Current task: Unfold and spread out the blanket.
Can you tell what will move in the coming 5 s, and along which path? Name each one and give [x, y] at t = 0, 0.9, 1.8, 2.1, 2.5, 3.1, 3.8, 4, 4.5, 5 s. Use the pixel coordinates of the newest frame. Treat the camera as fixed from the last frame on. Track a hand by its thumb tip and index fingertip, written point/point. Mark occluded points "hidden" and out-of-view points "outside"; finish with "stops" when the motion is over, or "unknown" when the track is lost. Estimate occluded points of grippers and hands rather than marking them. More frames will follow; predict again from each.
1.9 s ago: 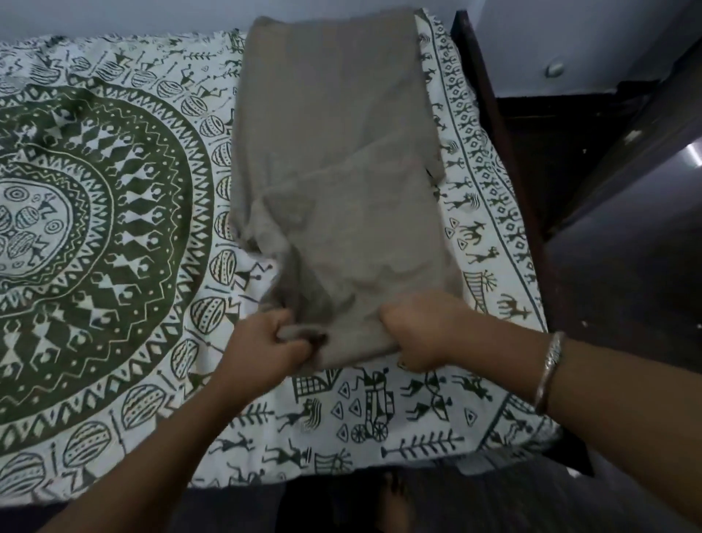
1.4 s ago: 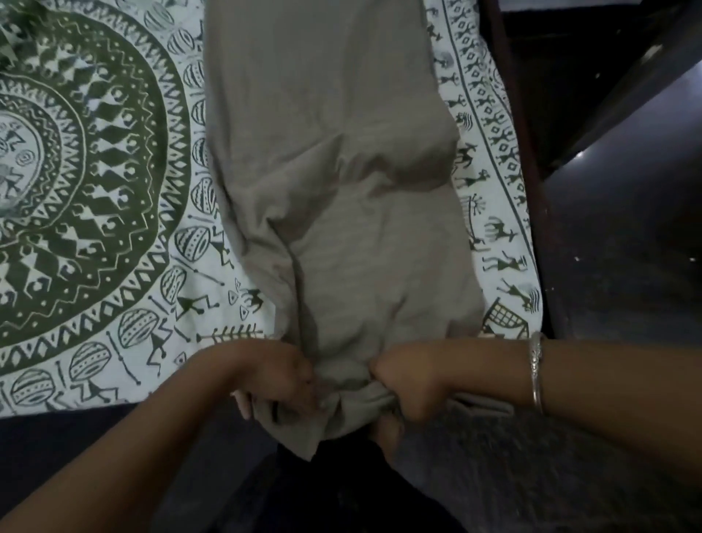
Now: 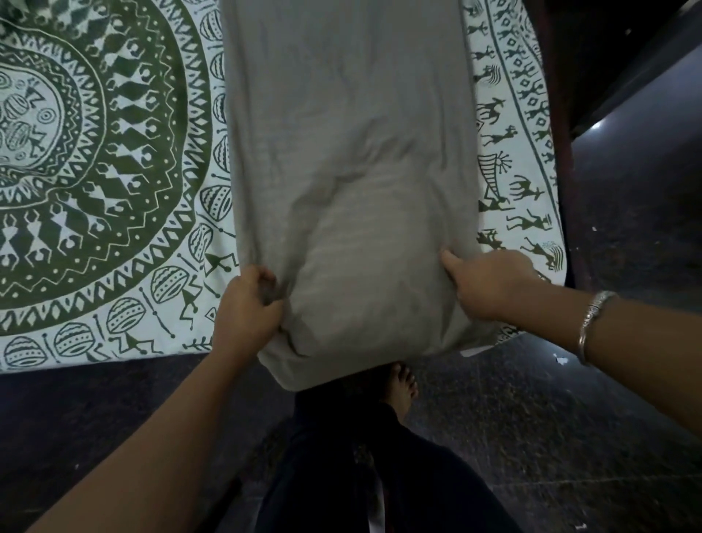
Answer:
grey-brown striped blanket: [356, 143] [352, 102] stops
left hand: [276, 304]/[271, 277] [339, 158]/[329, 125] [405, 289]/[379, 242] [398, 276]/[371, 224] [407, 225]/[378, 143] unknown
right hand: [462, 279]/[441, 243] [337, 180]/[331, 130] [389, 258]/[389, 216] [392, 245]/[414, 199] [384, 210]/[405, 151] unknown

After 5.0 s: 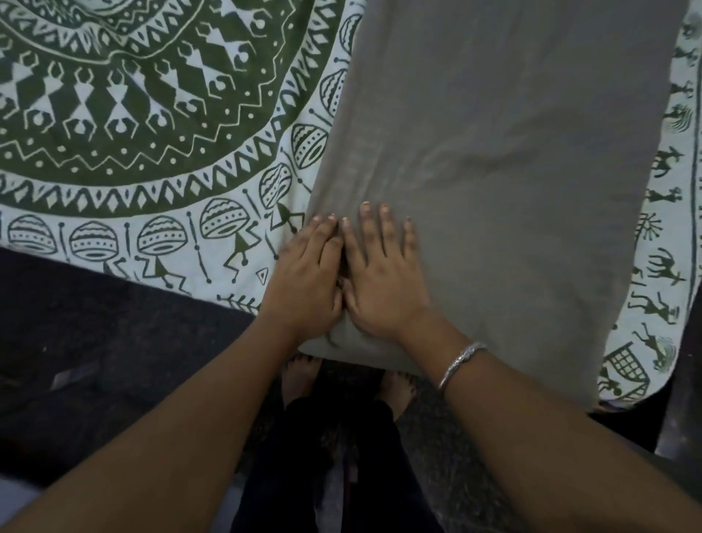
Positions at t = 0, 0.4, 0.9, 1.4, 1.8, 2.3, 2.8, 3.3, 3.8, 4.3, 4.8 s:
left hand: [340, 279]/[336, 238] [329, 334]/[318, 291] [479, 385]/[492, 329] [591, 353]/[614, 293] [579, 409]/[627, 355] [641, 329]/[659, 242] [631, 246]/[667, 179] [517, 133]/[515, 63] [368, 110]/[347, 91] [387, 107]/[365, 74] [613, 112]/[631, 43]
right hand: [340, 277]/[350, 222] [329, 332]/[334, 276] [504, 347]/[536, 312] [593, 316]/[632, 289] [599, 380]/[644, 355] [630, 282]/[655, 240] [652, 213]/[668, 172] [613, 103]/[669, 39] [406, 85]/[436, 34] [419, 78]/[441, 35] [621, 86]/[635, 58]

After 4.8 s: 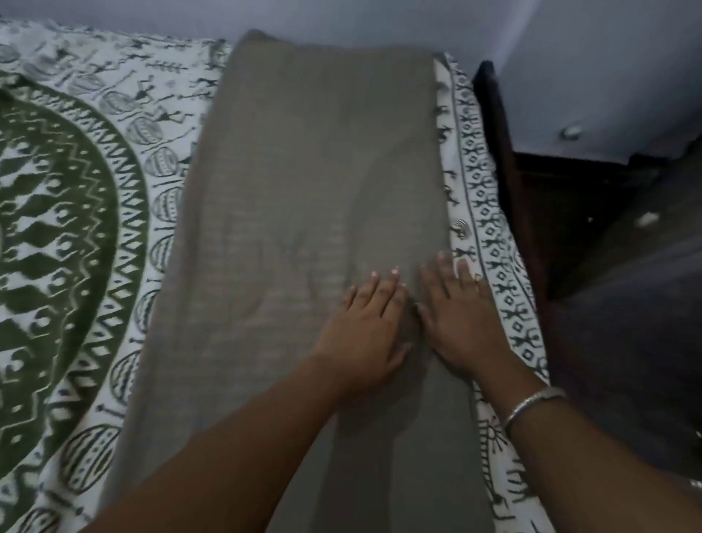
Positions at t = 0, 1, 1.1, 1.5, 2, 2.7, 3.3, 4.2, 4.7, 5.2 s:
left hand: [410, 337]/[403, 274] [452, 196]/[454, 165] [449, 177]/[447, 143] [453, 161]/[455, 130] [447, 132]/[462, 105] [351, 170]/[345, 148] [273, 233]/[258, 199] [91, 257]/[98, 216] [25, 273]/[38, 227] outside/[19, 314]
right hand: [416, 300]/[425, 264] [456, 187]/[480, 161] [454, 163]/[466, 131] [447, 162]/[467, 129] [429, 147]/[445, 107] [388, 165]/[414, 141] [332, 197]/[360, 170] [112, 275]/[159, 245] [80, 309]/[130, 272] [23, 351]/[77, 306]

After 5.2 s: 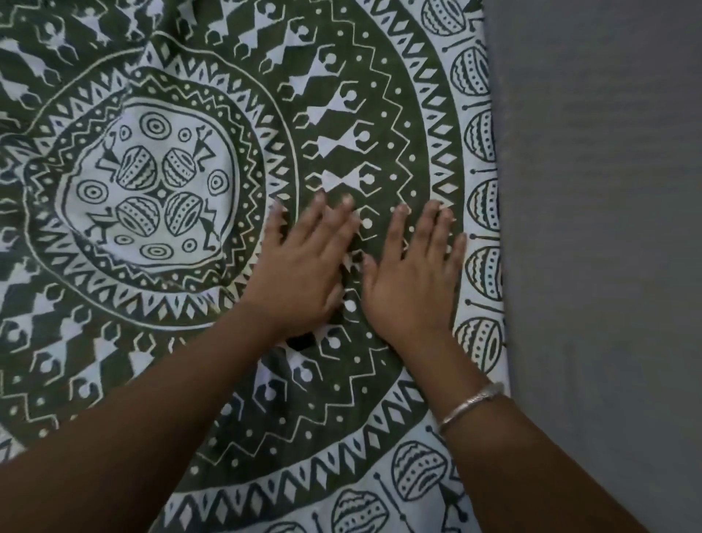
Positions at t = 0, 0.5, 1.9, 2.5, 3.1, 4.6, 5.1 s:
left hand: [341, 271]/[350, 213] [307, 275]/[308, 213] [108, 280]/[88, 212] [79, 226]/[69, 167] outside outside outside
right hand: [369, 251]/[405, 202] [310, 250]/[334, 196] [150, 248]/[189, 194] [128, 194]/[166, 143] outside/[7, 125] outside outside

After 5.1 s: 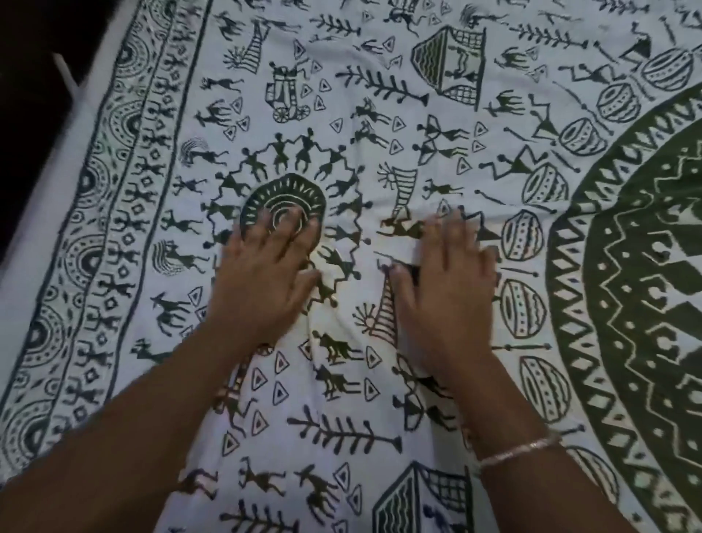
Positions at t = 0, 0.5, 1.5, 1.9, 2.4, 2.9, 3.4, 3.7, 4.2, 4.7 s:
left hand: [317, 266]/[308, 214] [227, 250]/[214, 203] [111, 255]/[95, 202] [92, 269]/[45, 224] [99, 250]/[48, 201] [376, 251]/[380, 173] outside outside outside outside
right hand: [396, 262]/[433, 213] [316, 244]/[356, 195] [193, 256]/[227, 208] [91, 269]/[117, 219] [107, 252]/[107, 198] [415, 235]/[438, 194] outside outside outside outside

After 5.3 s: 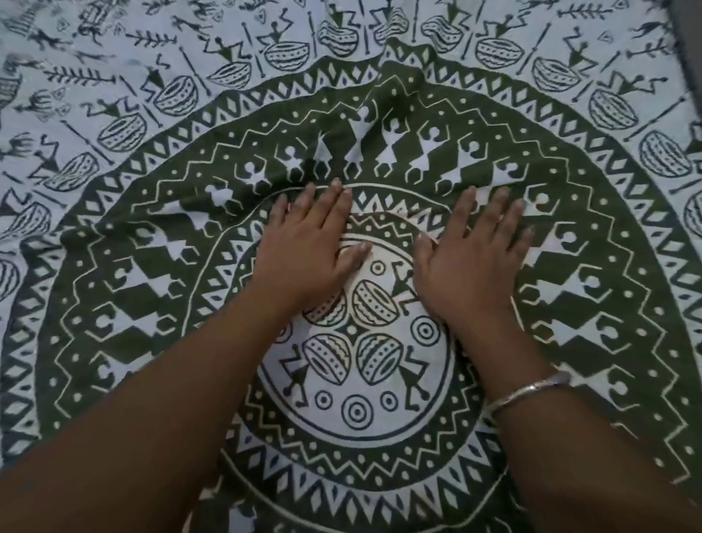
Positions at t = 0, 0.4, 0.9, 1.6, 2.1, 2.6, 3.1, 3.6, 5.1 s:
left hand: [368, 236]/[346, 181] [352, 187]/[343, 136] [380, 195]/[383, 142] [268, 160]/[255, 137] [249, 217]/[253, 168] [189, 179]/[177, 128] [162, 230]/[178, 181] [119, 180]/[132, 138] outside
right hand: [425, 232]/[476, 186] [416, 196]/[453, 149] [389, 173]/[424, 128] [262, 197]/[301, 150] [262, 199]/[297, 153] [210, 213]/[226, 160] [175, 208]/[205, 162] [137, 203]/[168, 157] outside/[19, 174]

